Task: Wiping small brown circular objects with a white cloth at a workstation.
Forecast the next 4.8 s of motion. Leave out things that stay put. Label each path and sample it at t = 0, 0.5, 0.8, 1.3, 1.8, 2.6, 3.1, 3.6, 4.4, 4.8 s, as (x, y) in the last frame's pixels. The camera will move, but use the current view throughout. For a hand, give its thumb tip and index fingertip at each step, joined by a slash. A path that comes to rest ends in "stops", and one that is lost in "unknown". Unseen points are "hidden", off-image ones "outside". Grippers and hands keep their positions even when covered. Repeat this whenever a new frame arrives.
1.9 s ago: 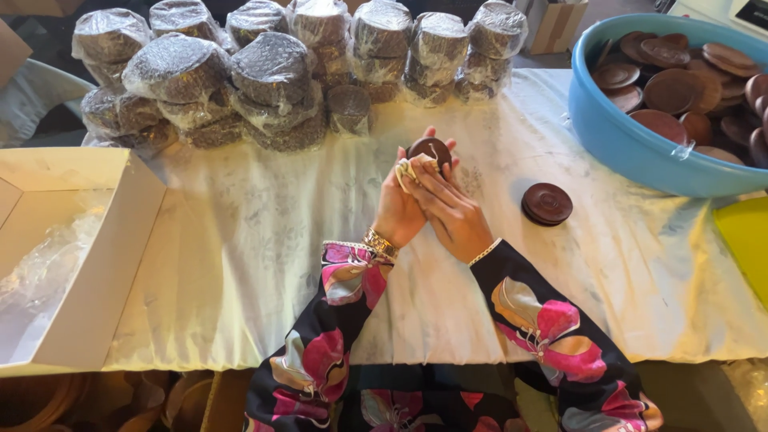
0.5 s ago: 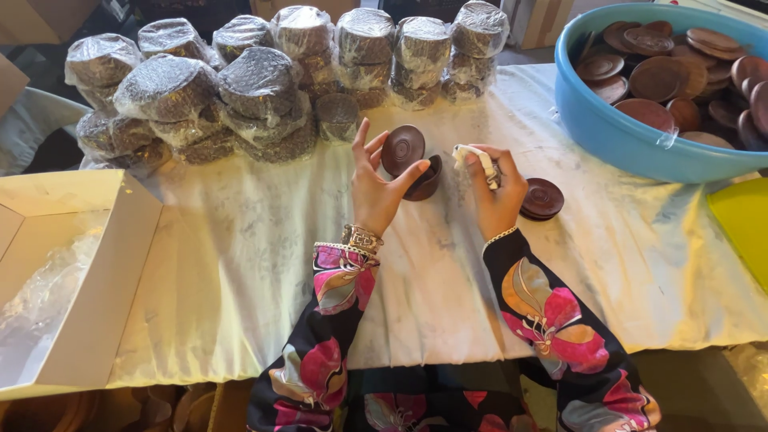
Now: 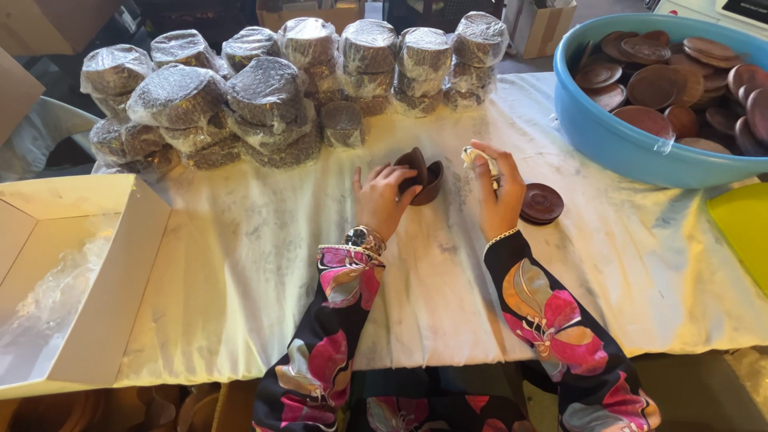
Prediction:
white cloth: (479, 163) (474, 169) (458, 177) (453, 179) (432, 191) (441, 187) (433, 199) (464, 188) (518, 169) (456, 192)
brown wooden coaster: (410, 172) (425, 171) (426, 175) (412, 177) (433, 169) (422, 158) (418, 166) (417, 182) (412, 189) (405, 187)
brown wooden coaster: (541, 202) (541, 202) (541, 202) (541, 202) (541, 202) (541, 202) (541, 202) (541, 202) (498, 159) (424, 188)
left hand: (418, 187)/(413, 173) (410, 183)/(415, 155) (431, 198)/(426, 169) (427, 190)/(413, 162) (423, 198)/(417, 165) (431, 199)/(426, 182) (418, 184)/(421, 167) (401, 191)/(414, 167) (429, 178)/(428, 166) (409, 168)/(428, 163)
right hand: (480, 155)/(478, 145) (473, 162)/(468, 153) (444, 175)/(450, 163) (436, 175)/(432, 164) (416, 195)/(413, 178) (429, 185)/(430, 157) (427, 199)/(423, 184) (445, 183)/(433, 160) (484, 178)/(506, 155) (448, 177)/(472, 159)

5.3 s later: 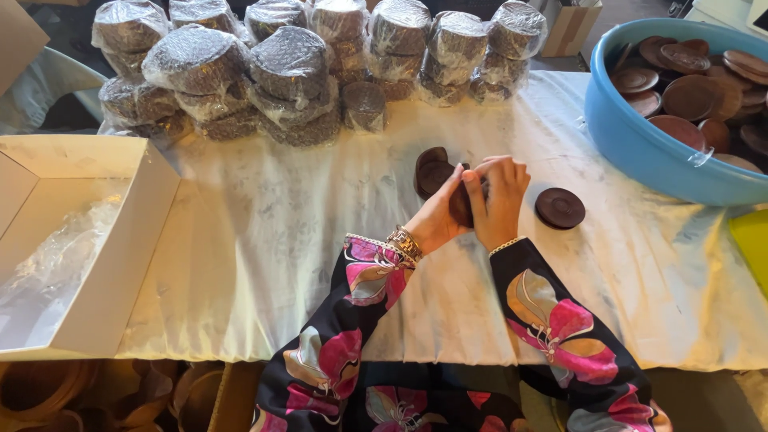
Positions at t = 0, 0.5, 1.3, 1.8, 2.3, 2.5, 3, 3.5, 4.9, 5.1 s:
white cloth: (462, 190) (439, 192) (444, 168) (451, 176) (441, 182) (426, 187) (444, 184) (450, 187) (459, 174) (444, 174)
brown wooden coaster: (466, 200) (427, 185) (446, 185) (449, 195) (443, 194) (436, 173) (433, 173) (441, 179) (451, 194) (454, 184)
left hand: (459, 168)/(486, 177) (428, 155)/(442, 154) (422, 151)/(455, 160) (437, 160)/(467, 164) (428, 158)/(464, 162) (411, 147)/(451, 145) (413, 146)/(447, 140) (423, 150)/(457, 151) (428, 162)/(462, 161) (427, 157)/(463, 155)
right hand: (466, 174)/(481, 175) (433, 212)/(430, 172) (447, 195)/(441, 173) (466, 185)/(452, 162) (454, 191)/(440, 176) (442, 203)/(433, 190) (457, 191)/(445, 179) (459, 193)/(448, 182) (460, 188)/(450, 181) (452, 199)/(441, 193)

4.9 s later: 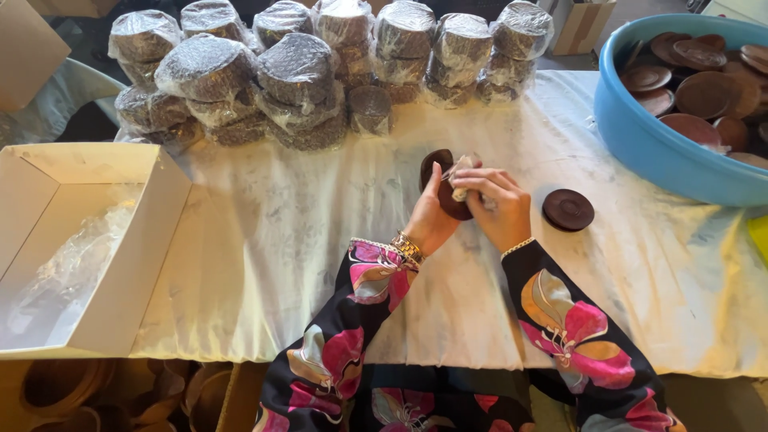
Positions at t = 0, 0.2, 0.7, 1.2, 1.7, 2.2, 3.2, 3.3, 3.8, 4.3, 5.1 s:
white cloth: (463, 176) (448, 176) (447, 173) (510, 169) (459, 176) (465, 171) (462, 168) (448, 185) (444, 184) (447, 166) (462, 162)
brown wooden coaster: (456, 196) (458, 186) (451, 185) (467, 183) (448, 184) (454, 192) (458, 191) (464, 178) (461, 178) (455, 189) (456, 183)
left hand: (433, 164)/(468, 162) (431, 159)/(468, 156) (404, 146)/(449, 134) (463, 174)/(476, 158) (434, 158)/(465, 155) (438, 165)/(469, 164) (438, 163)/(477, 157) (433, 156)/(477, 149) (420, 154)/(471, 147) (418, 162)/(468, 164) (415, 160)/(471, 150)
right hand: (464, 190)/(454, 183) (456, 201)/(445, 196) (442, 201)/(445, 167) (495, 166)/(498, 153) (463, 195)/(461, 176) (469, 193)/(462, 174) (471, 191)/(463, 185) (457, 206)/(450, 200) (454, 207)/(448, 199) (448, 201)/(449, 182) (453, 198)/(457, 161)

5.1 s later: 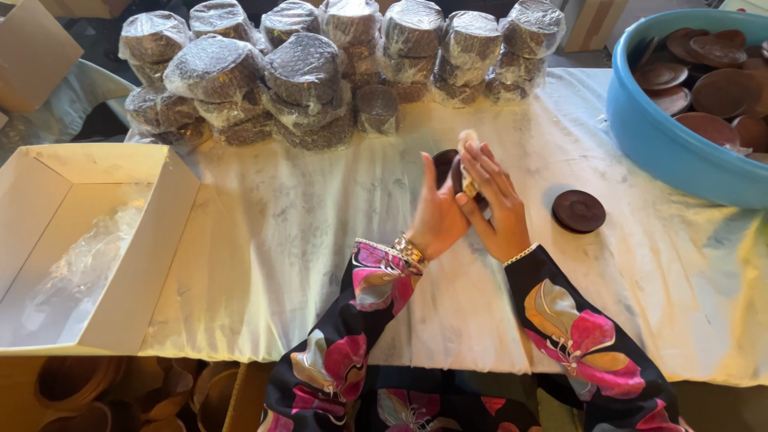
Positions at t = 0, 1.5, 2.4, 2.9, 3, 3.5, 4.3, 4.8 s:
white cloth: (468, 158) (551, 166) (588, 185) (478, 181) (477, 181) (466, 185) (488, 166) (482, 173)
brown wooden coaster: (578, 210) (578, 210) (576, 175) (467, 183) (469, 182) (479, 175) (475, 191) (480, 197)
left hand: (421, 157)/(478, 147) (440, 161)/(438, 134) (456, 173)/(456, 154) (451, 166)/(477, 171) (455, 164)/(476, 164) (454, 158)/(486, 165) (459, 167)/(484, 157) (461, 166)/(493, 157)
right hand: (459, 195)/(463, 157) (559, 140)/(555, 147) (547, 199)/(592, 183) (489, 179)/(479, 157) (489, 184)/(477, 159) (473, 194)/(468, 167) (496, 180)/(485, 160) (498, 182)/(484, 173)

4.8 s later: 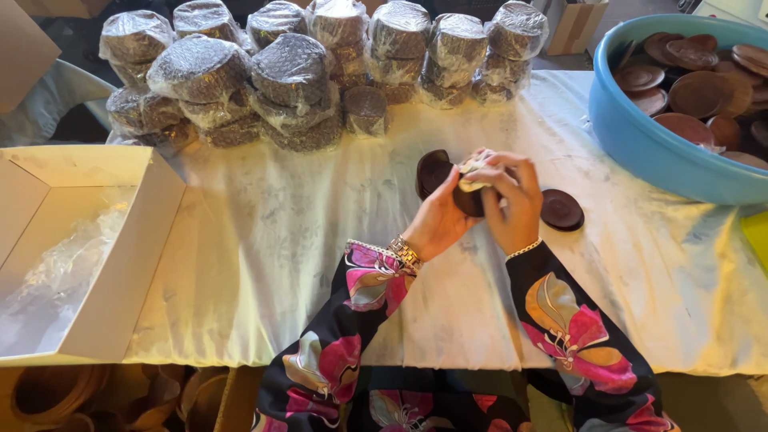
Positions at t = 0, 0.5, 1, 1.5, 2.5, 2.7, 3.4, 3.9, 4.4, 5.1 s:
white cloth: (473, 172) (448, 188) (454, 187) (446, 195) (464, 188) (466, 183) (466, 186) (476, 180) (489, 163) (437, 197)
brown wooden coaster: (472, 196) (465, 177) (466, 177) (459, 173) (456, 178) (465, 195) (456, 175) (460, 182) (467, 177) (448, 170)
left hand: (452, 166)/(483, 156) (439, 161)/(467, 146) (438, 161)/(466, 145) (429, 158)/(452, 137) (433, 157)/(462, 140) (446, 167)/(475, 157) (431, 154)/(459, 137) (436, 161)/(463, 145) (482, 203)/(464, 139) (412, 156)/(449, 142)
right hand: (489, 181)/(475, 172) (459, 197)/(450, 186) (468, 192)/(461, 177) (455, 198)/(448, 179) (471, 195)/(460, 186) (476, 187)/(464, 174) (474, 195)/(463, 186) (477, 188)/(468, 177) (481, 175)/(480, 154) (451, 208)/(438, 189)

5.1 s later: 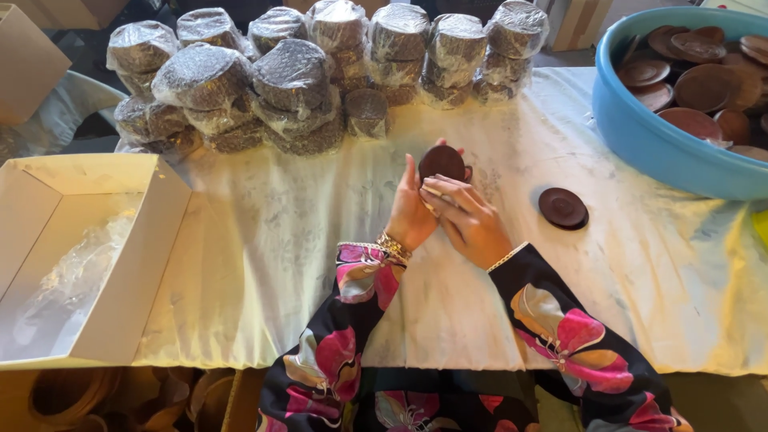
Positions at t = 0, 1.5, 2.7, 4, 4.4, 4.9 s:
white cloth: (432, 194) (464, 175) (451, 181) (462, 176) (445, 187) (446, 186)
brown wooden coaster: (442, 168) (452, 172) (465, 180) (456, 183) (457, 172) (456, 172)
left hand: (407, 155)/(444, 140) (427, 156)/(459, 140) (438, 164)/(471, 154) (435, 167)/(468, 152) (431, 164)/(464, 142) (429, 159)/(463, 141)
right hand: (446, 206)/(432, 187) (470, 187)/(456, 174) (463, 193)/(451, 177) (467, 186)/(457, 176) (455, 200)/(442, 192) (460, 197)/(446, 185)

